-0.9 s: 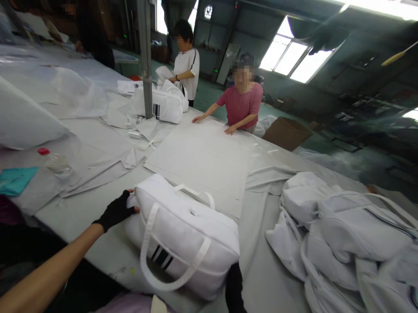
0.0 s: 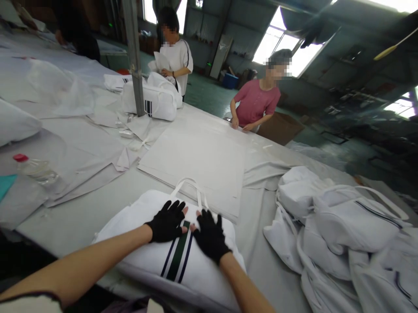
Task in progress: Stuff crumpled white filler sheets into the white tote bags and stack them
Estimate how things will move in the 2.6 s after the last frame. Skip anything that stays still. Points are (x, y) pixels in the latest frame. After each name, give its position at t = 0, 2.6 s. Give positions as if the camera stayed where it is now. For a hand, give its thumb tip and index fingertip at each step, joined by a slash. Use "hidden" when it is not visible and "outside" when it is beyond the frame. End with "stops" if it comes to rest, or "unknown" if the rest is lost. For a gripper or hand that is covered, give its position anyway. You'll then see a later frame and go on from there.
stuffed white tote bag with stripes: (173, 248) (158, 242)
left hand: (186, 228)/(188, 208) (170, 231)/(175, 204)
right hand: (199, 219)/(203, 205) (238, 247)/(244, 235)

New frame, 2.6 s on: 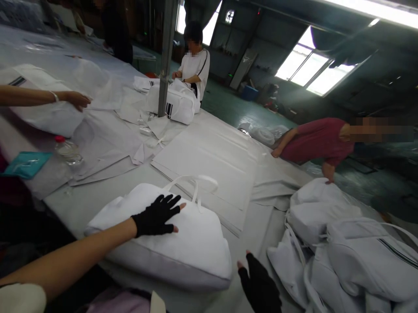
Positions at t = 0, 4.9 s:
empty white tote bag with stripes: (372, 261) outside
right hand: (240, 259)/(247, 249) outside

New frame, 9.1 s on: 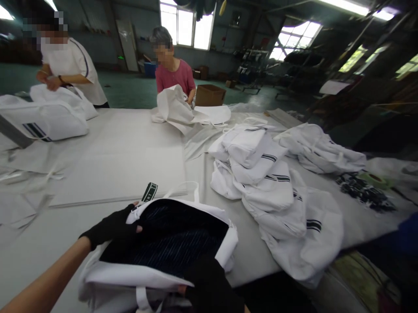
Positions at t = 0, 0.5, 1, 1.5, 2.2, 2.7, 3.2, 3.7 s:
empty white tote bag with stripes: (160, 252) (222, 221) (232, 191) (199, 169) (156, 139) stops
white filler paper sheet: (121, 172) (121, 172) (121, 172) (121, 172) (121, 172) (68, 167) (81, 169) (74, 163)
left hand: (137, 217)/(135, 200) (193, 176)/(196, 165) (173, 209)/(172, 199) (95, 259)/(99, 255) (42, 225)/(47, 223) (56, 212)/(60, 210) (48, 206)/(53, 205) (65, 183)/(70, 188)
right hand: (187, 290)/(187, 278) (237, 230)/(233, 226) (257, 179)/(264, 180) unknown

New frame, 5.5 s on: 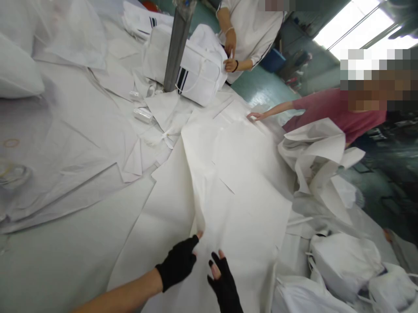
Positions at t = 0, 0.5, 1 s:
left hand: (192, 255)/(199, 236) (157, 205)/(148, 195) (176, 236)/(179, 225)

